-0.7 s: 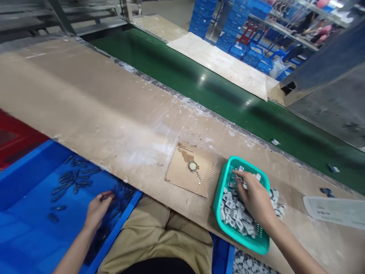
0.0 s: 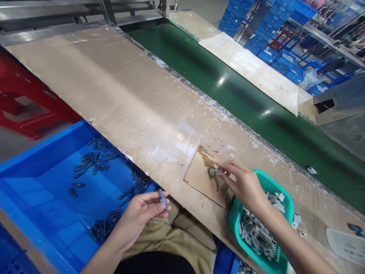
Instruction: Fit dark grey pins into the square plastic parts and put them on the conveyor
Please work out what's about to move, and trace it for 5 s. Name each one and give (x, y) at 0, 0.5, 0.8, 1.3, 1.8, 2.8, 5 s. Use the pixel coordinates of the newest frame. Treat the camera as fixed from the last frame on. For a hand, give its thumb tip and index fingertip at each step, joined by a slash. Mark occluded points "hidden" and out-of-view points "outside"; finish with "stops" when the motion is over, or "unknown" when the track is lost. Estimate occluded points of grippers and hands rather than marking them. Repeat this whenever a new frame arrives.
square light grey plastic part: (218, 170) (215, 187) (215, 205) (272, 146) outside stops
dark grey pin: (163, 200) (186, 193) (202, 201) (267, 143) outside stops
square light grey plastic part: hidden hidden hidden hidden (293, 199) (268, 183) (312, 144)
dark grey pin: hidden hidden hidden hidden hidden (132, 182) (308, 142)
left hand: (168, 202)/(169, 196) (200, 206)/(185, 198) (212, 208)/(202, 205) unknown
right hand: (219, 171)/(214, 165) (223, 189)/(226, 178) (221, 211)/(228, 199) (268, 147)/(271, 146) (269, 196)/(266, 191) (255, 189)/(248, 179) (301, 153)/(303, 152)

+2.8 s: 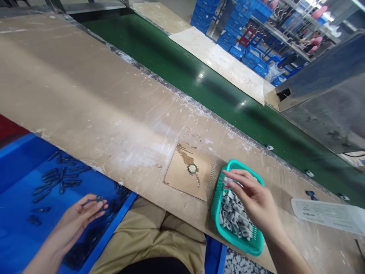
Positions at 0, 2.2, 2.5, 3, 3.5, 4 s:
square light grey plastic part: (227, 181) (271, 132) (274, 136) stops
dark grey pin: (100, 199) (268, 130) (272, 136) stops
square light grey plastic part: hidden hidden hidden (242, 175) (186, 171) (182, 189)
dark grey pin: hidden hidden hidden hidden (111, 195) (127, 198)
left hand: (107, 200)/(102, 198) (104, 187)/(88, 177) (116, 182)/(113, 180) (118, 180)/(115, 183) (117, 194)/(115, 191) (124, 200)/(122, 195)
right hand: (229, 181)/(223, 173) (265, 140)/(267, 139) (235, 178)/(230, 170) (238, 175)/(232, 169) (193, 171)/(191, 168) (196, 185)/(194, 180)

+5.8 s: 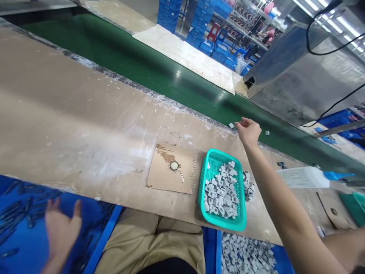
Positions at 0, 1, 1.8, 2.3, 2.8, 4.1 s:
square light grey plastic part: hidden (153, 176) (111, 246) (168, 173) (266, 147) (266, 147)
dark grey pin: hidden (76, 216) (97, 232) (161, 170) (264, 147) (264, 147)
left hand: (81, 204)/(70, 196) (92, 207)/(91, 206) (154, 199)/(158, 188) (153, 202)/(144, 180) (100, 198)/(101, 196) (126, 214)/(129, 198)
right hand: (237, 123)/(238, 120) (175, 169)/(170, 166) (170, 216)/(171, 203) (188, 162)/(188, 159) (225, 150)/(223, 146) (175, 172)/(172, 166)

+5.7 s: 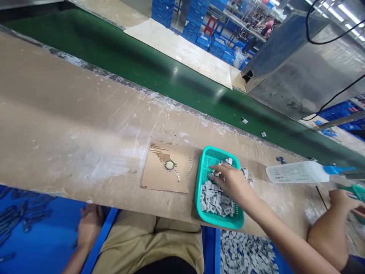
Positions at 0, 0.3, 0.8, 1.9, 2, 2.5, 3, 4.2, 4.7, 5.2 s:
square light grey plastic part: hidden hidden (150, 173) (75, 239) (160, 156) (266, 156) stops
dark grey pin: hidden hidden (65, 221) (152, 195) (177, 148) (262, 155) stops
right hand: (215, 173)/(210, 169) (215, 177)/(210, 178) (181, 168)/(177, 159) (160, 205)/(160, 191) (187, 152)/(189, 146) (225, 152)/(223, 150) (217, 173)/(215, 173) (162, 201)/(169, 185) (157, 206)/(164, 193) (236, 125)/(238, 121)

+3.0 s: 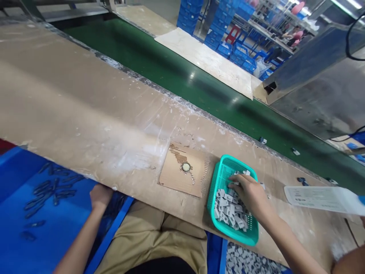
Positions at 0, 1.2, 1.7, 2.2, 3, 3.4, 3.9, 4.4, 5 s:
square light grey plastic part: hidden hidden hidden (259, 133) (264, 148) stops
dark grey pin: hidden hidden hidden (255, 132) (267, 149) stops
square light grey plastic part: hidden hidden hidden hidden (230, 172) (216, 175) (182, 169) (190, 190) (246, 133)
dark grey pin: hidden hidden hidden hidden hidden (109, 197) (130, 209) (177, 196) (243, 134)
right hand: (233, 182)/(230, 181) (187, 197)/(194, 184) (182, 201)/(189, 190) (258, 136)/(260, 132) (229, 177)/(227, 172) (213, 177)/(212, 170) (186, 170)/(184, 167) (190, 197)/(190, 185) (243, 131)/(246, 130)

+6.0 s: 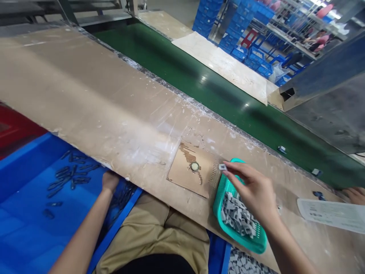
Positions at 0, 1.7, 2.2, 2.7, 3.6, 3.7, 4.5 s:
square light grey plastic part: (222, 167) (189, 184) (268, 141) stops
dark grey pin: hidden (192, 182) (266, 139) stops
square light grey plastic part: hidden hidden hidden (243, 178) (193, 168) (192, 168) (192, 199)
dark grey pin: hidden hidden hidden hidden (136, 205) (142, 204) (195, 198)
left hand: (122, 167)/(122, 169) (191, 185)/(193, 178) unknown
right hand: (227, 172)/(223, 166) (193, 195)/(192, 186) (272, 135)/(275, 131) (243, 177)/(243, 178) (196, 169)/(194, 166) (196, 169)/(194, 166) (193, 205)/(192, 197)

